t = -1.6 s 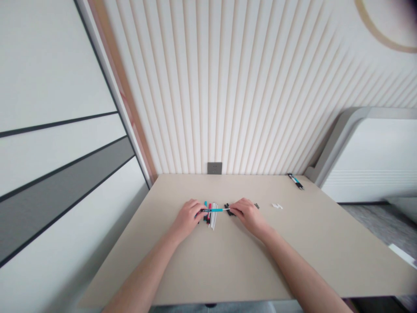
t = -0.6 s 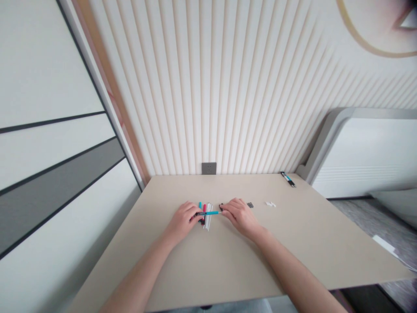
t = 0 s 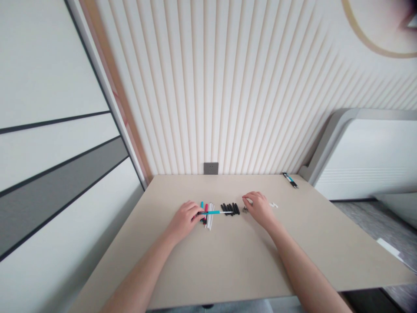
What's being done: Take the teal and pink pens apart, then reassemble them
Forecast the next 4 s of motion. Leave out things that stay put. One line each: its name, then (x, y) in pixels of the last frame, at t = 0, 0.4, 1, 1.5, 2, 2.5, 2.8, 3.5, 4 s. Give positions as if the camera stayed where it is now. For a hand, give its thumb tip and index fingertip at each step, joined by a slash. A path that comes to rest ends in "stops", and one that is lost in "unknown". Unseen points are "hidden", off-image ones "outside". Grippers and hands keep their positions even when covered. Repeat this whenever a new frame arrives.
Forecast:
white ink refill: (225, 212) (226, 214) (223, 205) (221, 203) (222, 204) (222, 205) stops
right hand: (246, 198)/(243, 198) (252, 197)/(250, 198) (247, 199)/(245, 200) (238, 207)/(240, 211) (256, 199)/(254, 200) (251, 203)/(249, 203) (250, 203)/(249, 204) (250, 197)/(249, 199) (234, 206)/(231, 205)

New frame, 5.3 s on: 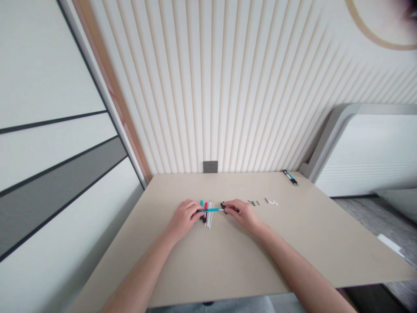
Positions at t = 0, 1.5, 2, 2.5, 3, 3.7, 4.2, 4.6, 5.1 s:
teal pen: (209, 210) (207, 206) (202, 202) (204, 204) (208, 209) (210, 209) stops
white ink refill: (222, 210) (219, 206) (216, 199) (218, 202) hidden hidden hidden hidden hidden
black pen grip: hidden (222, 209) (233, 198) (230, 201) (225, 206) (224, 208) (225, 210) stops
left hand: (204, 213)/(204, 212) (201, 209)/(202, 207) (197, 205)/(197, 205) (198, 207)/(199, 206) (202, 211)/(203, 210) stops
right hand: (226, 211)/(222, 207) (227, 209)/(222, 207) (239, 199)/(232, 198) (237, 201)/(230, 200) (231, 207)/(224, 206) (228, 209)/(226, 201) (229, 207)/(224, 206) (228, 209)/(228, 222) (228, 209)/(228, 219)

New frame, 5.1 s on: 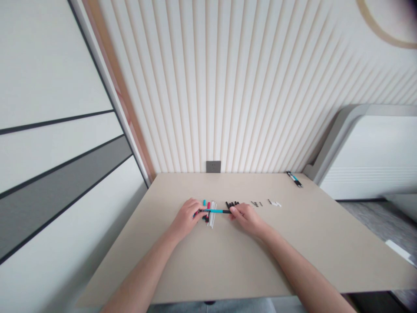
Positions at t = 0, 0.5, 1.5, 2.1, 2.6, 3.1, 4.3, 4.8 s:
right hand: (231, 208)/(230, 219) (230, 209)/(230, 218) (235, 204)/(232, 207) (249, 200)/(249, 201) (244, 205)/(245, 207) (238, 206)/(236, 207) (231, 210)/(230, 206) (233, 207)/(230, 210)

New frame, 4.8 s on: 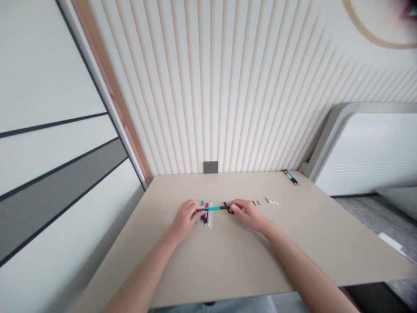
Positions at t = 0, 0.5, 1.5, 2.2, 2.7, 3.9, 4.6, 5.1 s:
teal pen: (213, 209) (213, 210) (213, 208) (209, 211) (209, 214) (212, 219) (212, 222) (211, 214)
black pen grip: (224, 208) (225, 209) (224, 207) (217, 222) (213, 228) (213, 235) (212, 240) (216, 223)
left hand: (204, 212)/(204, 212) (204, 212)/(205, 212) (204, 212)/(204, 212) (201, 205)/(197, 197) (211, 212)/(205, 192) (215, 218)/(212, 198) (217, 220)/(213, 201) (214, 217)/(207, 195)
right hand: (231, 207)/(228, 210) (232, 206)/(230, 213) (231, 209)/(230, 211) (221, 228)/(229, 235) (215, 237)/(225, 242) (213, 231)/(221, 237) (212, 233)/(220, 239) (213, 230)/(216, 235)

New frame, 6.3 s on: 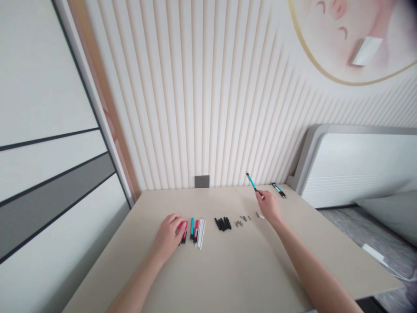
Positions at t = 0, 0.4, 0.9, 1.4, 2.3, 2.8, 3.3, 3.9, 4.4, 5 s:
teal pen: (253, 184) (290, 191) (284, 190) stops
teal pen barrel: (192, 229) (192, 229) (192, 229) (192, 229) (192, 229) (192, 229) (192, 229) (192, 229) (192, 229) (201, 236)
left hand: (185, 223)/(188, 224) (191, 226)/(193, 226) (186, 222)/(187, 222) (187, 222)/(187, 221) (182, 227)/(185, 218) (194, 254)/(196, 223) (197, 246)/(201, 217) (196, 252)/(200, 219) (195, 250)/(199, 219) (201, 246)/(204, 220)
right hand: (258, 194)/(257, 194) (295, 199)/(295, 201) (289, 196)/(291, 198) (292, 199)/(292, 200) (297, 201)/(294, 196) (216, 221)/(211, 216) (195, 249)/(196, 226) (200, 246)/(198, 226) (213, 221)/(209, 216) (202, 237)/(199, 233)

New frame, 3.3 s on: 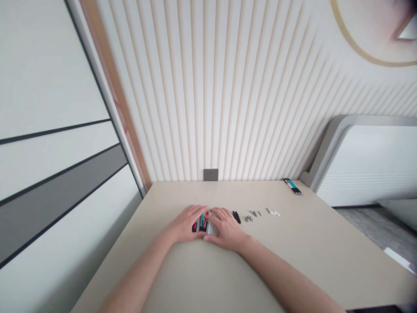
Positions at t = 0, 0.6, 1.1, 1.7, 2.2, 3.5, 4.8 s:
teal pen barrel: (202, 223) (202, 223) (202, 223) (209, 227) (213, 223) (210, 218) (211, 217)
left hand: (206, 237)/(210, 209) (205, 242)/(208, 211) (204, 241)/(207, 211) (211, 238)/(213, 212) (206, 222)/(210, 218) stops
right hand: (204, 240)/(205, 217) (209, 237)/(207, 218) (222, 213)/(218, 209) (211, 229)/(208, 225) (213, 225)/(210, 220) (281, 215)/(281, 216) (229, 219)/(223, 214)

